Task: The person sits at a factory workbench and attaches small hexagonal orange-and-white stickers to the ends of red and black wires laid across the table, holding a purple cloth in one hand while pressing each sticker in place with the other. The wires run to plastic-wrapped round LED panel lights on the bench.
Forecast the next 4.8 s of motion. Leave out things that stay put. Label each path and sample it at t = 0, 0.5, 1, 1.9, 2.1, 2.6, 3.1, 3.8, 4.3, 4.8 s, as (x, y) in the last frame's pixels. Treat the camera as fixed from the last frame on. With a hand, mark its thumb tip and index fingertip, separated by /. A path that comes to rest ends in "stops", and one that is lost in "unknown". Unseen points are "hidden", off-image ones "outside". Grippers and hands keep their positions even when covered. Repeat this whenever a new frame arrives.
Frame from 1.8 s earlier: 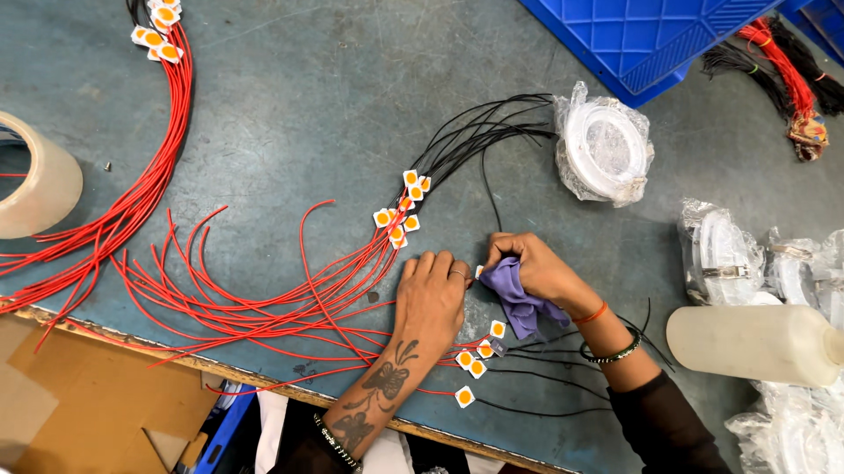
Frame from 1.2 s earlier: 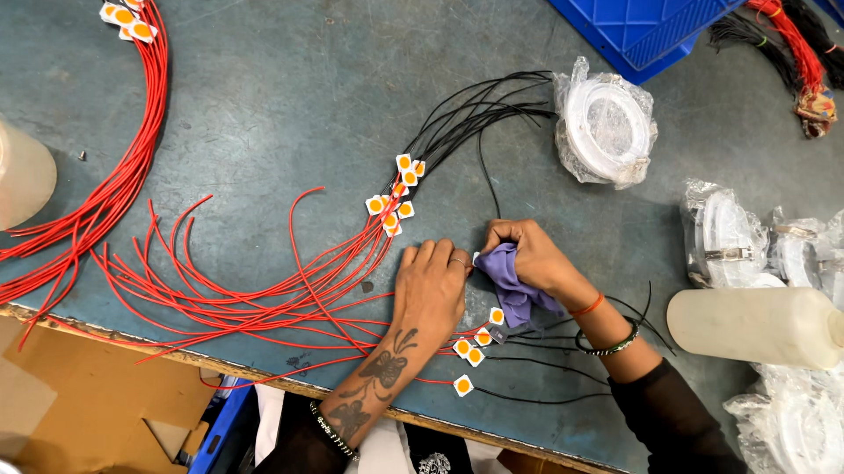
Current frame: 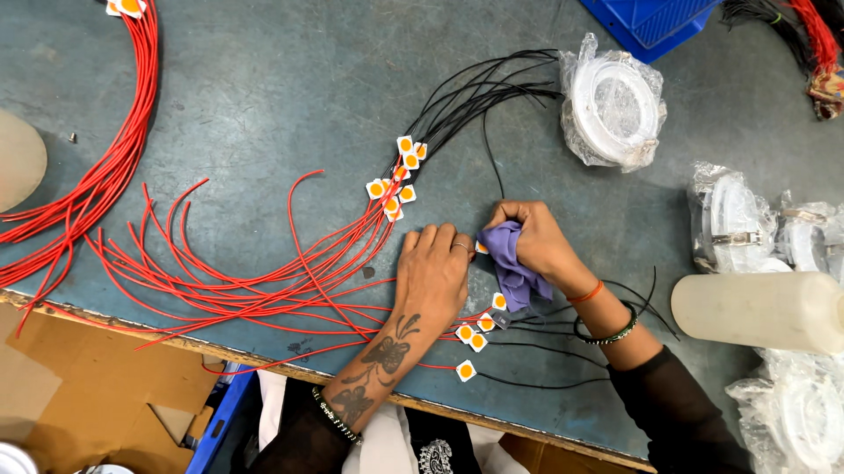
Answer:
purple cloth: (513, 266) (534, 266) (528, 262) (522, 265) (524, 268) (539, 257) (519, 262) (611, 247) (599, 247) (514, 257)
orange-and-white LED chip with red and black wires: (481, 246) (484, 246) (483, 245) (483, 246) (483, 246) (486, 249) (490, 278) stops
orange-and-white LED chip with red and black wires: hidden hidden hidden hidden hidden hidden hidden hidden (405, 192) (464, 242)
left hand: (463, 261)/(466, 250) (466, 256)/(468, 251) (463, 258)/(465, 252) (464, 258)/(464, 251) (466, 256)/(465, 249) (456, 251)/(459, 246) (447, 271)/(450, 268) (392, 209)/(388, 201) (388, 211)/(385, 205) (447, 254)/(444, 245)
right hand: (486, 240)/(493, 242) (509, 249)/(504, 246) (505, 244)/(499, 238) (500, 244)/(496, 241) (499, 251)/(500, 247) (521, 226)/(528, 225) (497, 237)/(499, 232) (615, 218)/(610, 211) (606, 225)/(600, 211) (505, 241)/(493, 229)

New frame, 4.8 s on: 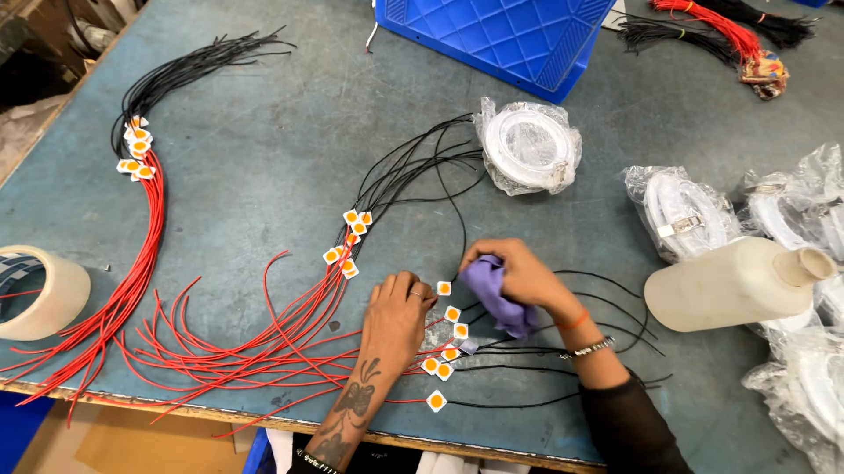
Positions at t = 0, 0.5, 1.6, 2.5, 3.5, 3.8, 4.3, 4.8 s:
left hand: (432, 302)/(427, 295) (446, 303)/(442, 297) stops
right hand: (482, 279)/(469, 271) (476, 293)/(474, 289) stops

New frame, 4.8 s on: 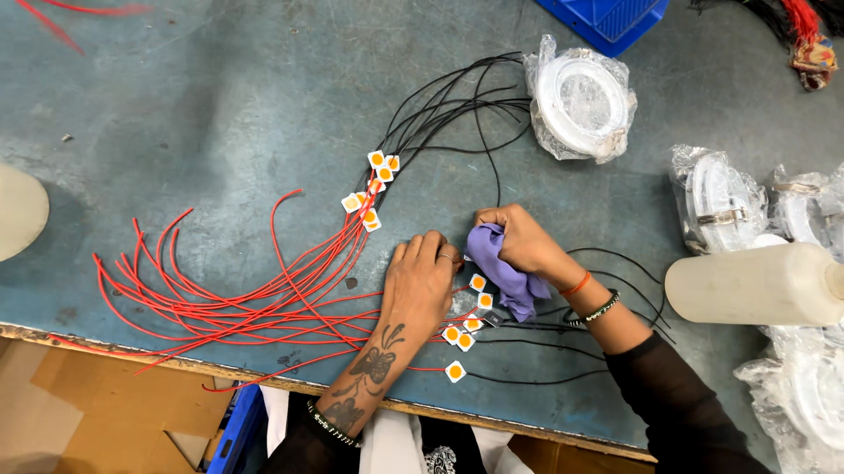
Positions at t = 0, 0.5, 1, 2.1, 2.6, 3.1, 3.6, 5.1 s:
purple cloth: (501, 270) (516, 256) (515, 268) (512, 271) (510, 271) (506, 270) (508, 271) (506, 253)
right hand: (488, 250)/(486, 246) (506, 239)/(499, 234) (497, 251)/(499, 245) (508, 257)/(501, 246) (509, 255)/(496, 244) (504, 253)/(495, 243) (500, 254)/(495, 241) (501, 208)/(491, 209)

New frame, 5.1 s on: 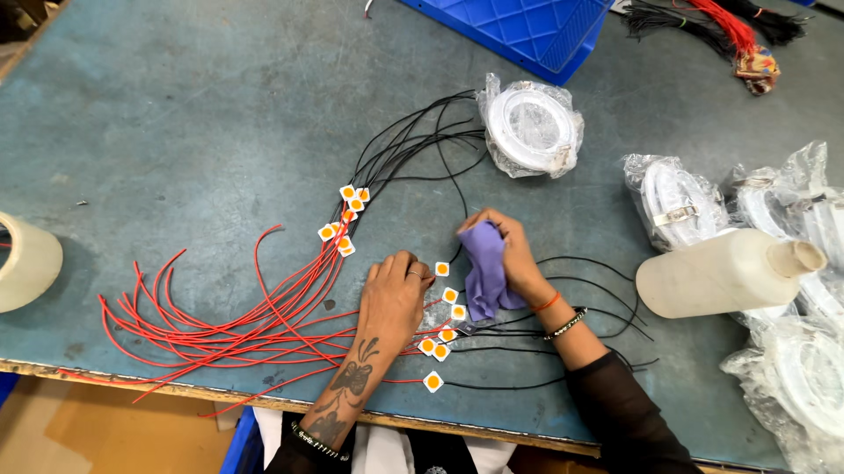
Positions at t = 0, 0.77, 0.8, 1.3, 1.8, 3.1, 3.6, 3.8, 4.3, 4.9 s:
purple cloth: (485, 270) (563, 288) (566, 287) (505, 282) (493, 289) (492, 293) (490, 292) (490, 293) (489, 291) (464, 280)
orange-and-white LED chip with red and black wires: (442, 269) (443, 278) (444, 278) (452, 287) stops
orange-and-white LED chip with red and black wires: hidden hidden hidden hidden hidden hidden (291, 208) (283, 198) (426, 257) (426, 259)
left hand: (429, 280)/(426, 273) (424, 283)/(420, 277) (424, 283)/(420, 277) (423, 299)/(430, 288) (421, 302)/(424, 293) (318, 272)/(312, 261) (275, 231)/(269, 224) (269, 225)/(262, 213) (404, 263)/(406, 256) (416, 270)/(413, 263)
right hand: (476, 229)/(467, 230) (566, 266)/(557, 245) (571, 266)/(563, 245) (495, 254)/(483, 244) (480, 264)/(474, 256) (481, 268)/(474, 259) (476, 265)/(472, 257) (477, 266)/(471, 257) (479, 267)/(472, 258) (448, 260)/(434, 250)

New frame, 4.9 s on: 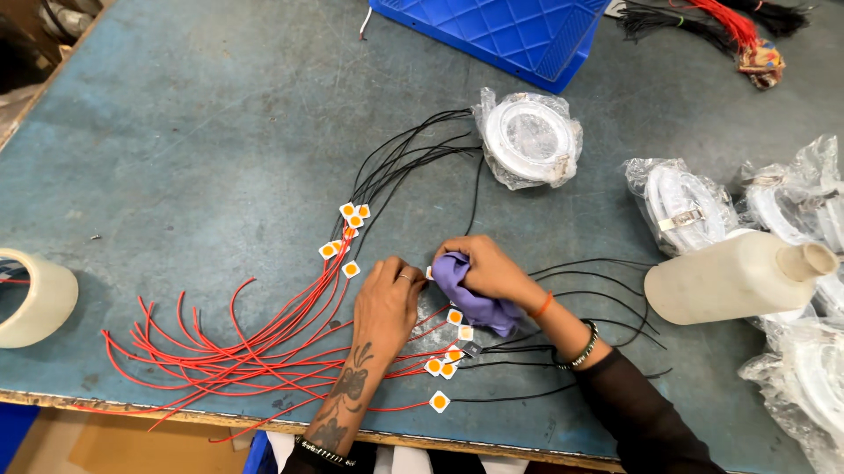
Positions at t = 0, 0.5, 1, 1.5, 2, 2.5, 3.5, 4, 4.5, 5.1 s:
purple cloth: (471, 292) (490, 292) (488, 291) (485, 289) (505, 276) (503, 286) (501, 281) (490, 285) (492, 283) (556, 290)
left hand: (421, 284)/(419, 278) (436, 288)/(433, 284) (433, 288)/(434, 283) (433, 286)/(434, 282) (435, 284)/(436, 281) (435, 287)/(434, 284) stops
right hand: (453, 272)/(439, 263) (470, 274)/(464, 272) (474, 274)/(471, 270) (469, 269)/(466, 267) (492, 261)/(481, 256) (488, 271)/(482, 267) (477, 261)/(476, 259) (483, 268)/(475, 264) (479, 265)/(472, 258) (551, 269)/(549, 254)

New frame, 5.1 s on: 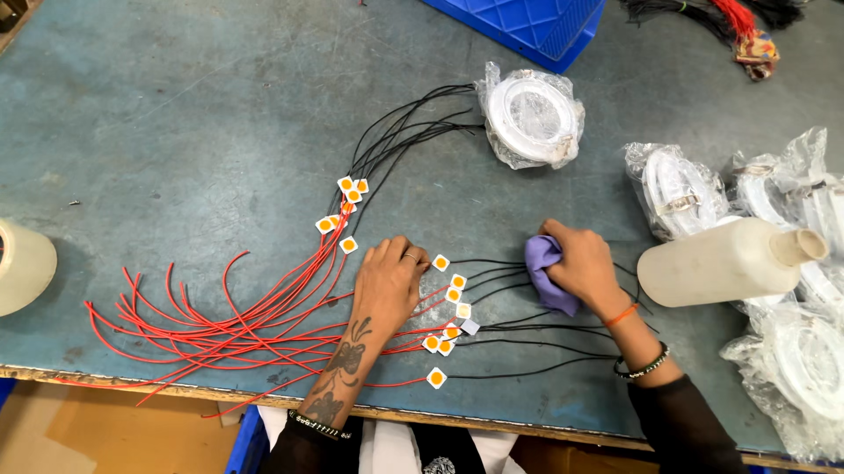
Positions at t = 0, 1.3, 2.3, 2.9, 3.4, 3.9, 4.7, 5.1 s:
purple cloth: (549, 273) (503, 269) (460, 265) (468, 269) (463, 272) (464, 271) (469, 266) (459, 263)
orange-and-white LED chip with red and black wires: (440, 262) (447, 281) (447, 281) (447, 281) (447, 281) (447, 281) (447, 281) hidden
orange-and-white LED chip with red and black wires: (348, 245) (380, 252) (411, 256) stops
left hand: (423, 266)/(423, 261) (362, 263)/(356, 258) (412, 270)/(408, 262) stops
right hand: (544, 252)/(542, 237) (486, 246)/(487, 244) (438, 254)/(431, 247) (449, 261)/(447, 253) (448, 261)/(447, 252) (446, 261)/(443, 255) (454, 257)/(448, 247) (445, 254)/(434, 243)

